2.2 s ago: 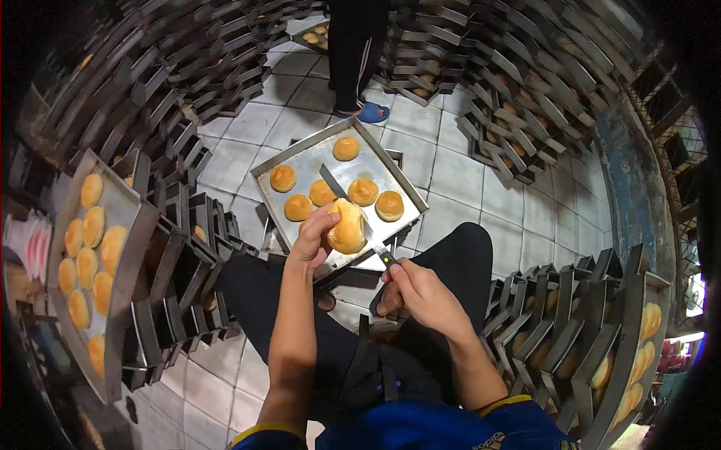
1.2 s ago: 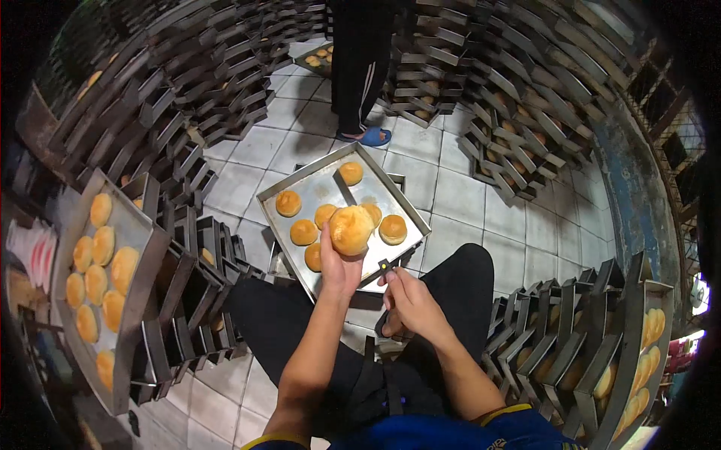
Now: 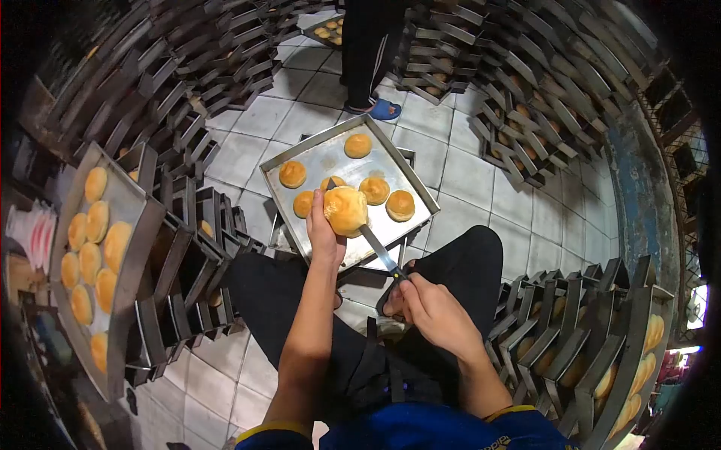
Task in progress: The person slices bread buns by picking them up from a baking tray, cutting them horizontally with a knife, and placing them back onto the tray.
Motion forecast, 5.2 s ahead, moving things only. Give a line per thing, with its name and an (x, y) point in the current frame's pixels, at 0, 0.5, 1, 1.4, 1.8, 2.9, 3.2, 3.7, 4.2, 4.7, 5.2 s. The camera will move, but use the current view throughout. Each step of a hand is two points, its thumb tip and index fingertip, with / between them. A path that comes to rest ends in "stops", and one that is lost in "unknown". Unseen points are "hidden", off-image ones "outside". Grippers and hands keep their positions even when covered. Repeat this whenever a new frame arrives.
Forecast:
long knife with black handle: (375, 244) (369, 247) (367, 251) (353, 241) (347, 227) (431, 191) (433, 191) (405, 189) (366, 234) (371, 236) (381, 234)
round golden bun: (345, 210) (341, 208) (339, 203) (335, 201) (340, 197) (323, 168) stops
round golden bun: (357, 145) (357, 145) (357, 145) (357, 145) (357, 145) (360, 145) (371, 137) (353, 167) (326, 198) (334, 203) (351, 209)
left hand: (314, 193)/(331, 188) (311, 192)/(330, 187) (310, 195)/(328, 189) (306, 195)/(329, 187) (311, 194)/(333, 183) (353, 147)/(344, 146) (372, 144)/(364, 134) (329, 163)/(344, 150) (298, 195)/(317, 180) (308, 195)/(323, 182) (324, 195)/(336, 184)
right hand: (404, 285)/(405, 297) (397, 280)/(398, 290) (390, 282)/(396, 291) (374, 264)/(377, 274) (367, 251)/(371, 264) (450, 213)/(441, 228) (451, 215)/(442, 231) (433, 234)/(427, 248) (399, 297)/(405, 297) (399, 289)/(410, 293) (405, 291)/(417, 296)

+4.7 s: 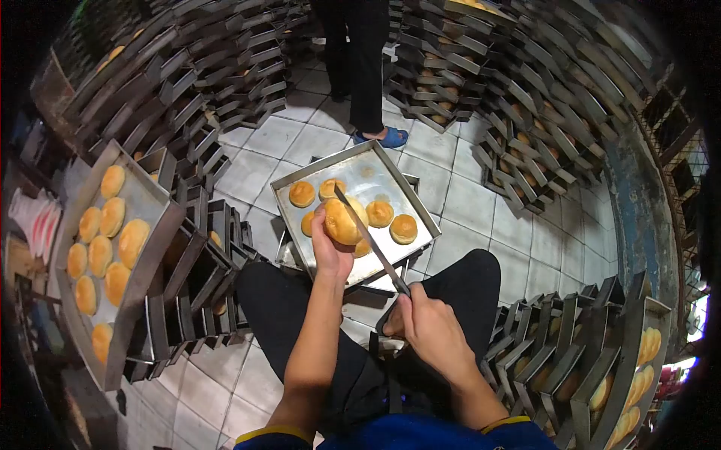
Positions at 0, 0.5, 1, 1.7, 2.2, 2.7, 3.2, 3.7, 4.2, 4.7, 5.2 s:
long knife with black handle: (377, 250) (387, 249) (387, 249) (397, 238) (386, 246) (384, 247) (375, 252) (370, 262) (369, 258) (449, 235) (452, 230)
round golden bun: (344, 220) (359, 227) (364, 233) (372, 216) (369, 226) (370, 229) (359, 226) (347, 221) (352, 217) (351, 191) (368, 178)
left hand: (320, 212)/(334, 201) (335, 213)/(346, 203) (350, 216)/(357, 205) (346, 211)/(372, 200) (341, 214)/(361, 204) (344, 212)/(367, 207) (330, 210)/(352, 205) (320, 212)/(341, 206) (324, 209)/(345, 202) (335, 182)/(347, 182) (369, 245)/(358, 226)
right hand: (401, 299)/(411, 304) (406, 301)/(417, 307) (406, 290)/(413, 298) (408, 272)/(408, 280) (397, 277)/(399, 284) (398, 272)/(405, 283) (392, 281)/(399, 289) (390, 294)/(396, 299) (389, 289)/(391, 302) (467, 270)/(456, 284) (471, 258)/(459, 272)

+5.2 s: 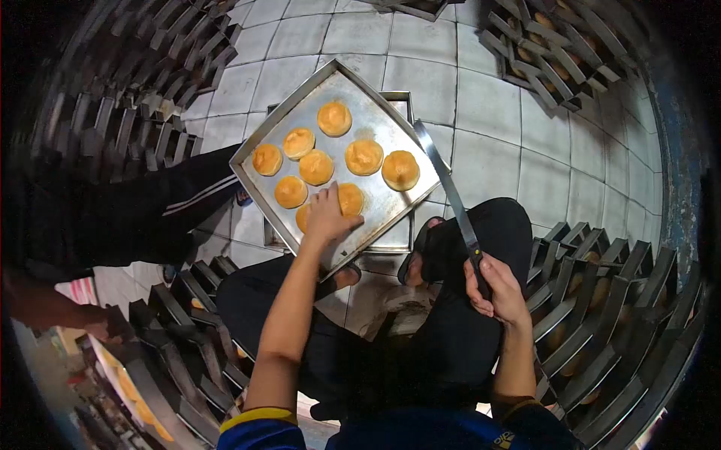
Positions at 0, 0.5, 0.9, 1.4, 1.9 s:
left hand: (355, 213)/(337, 190) (340, 177)/(311, 150) (326, 182)/(315, 146) (365, 170)/(364, 136) (298, 202)/(291, 175)

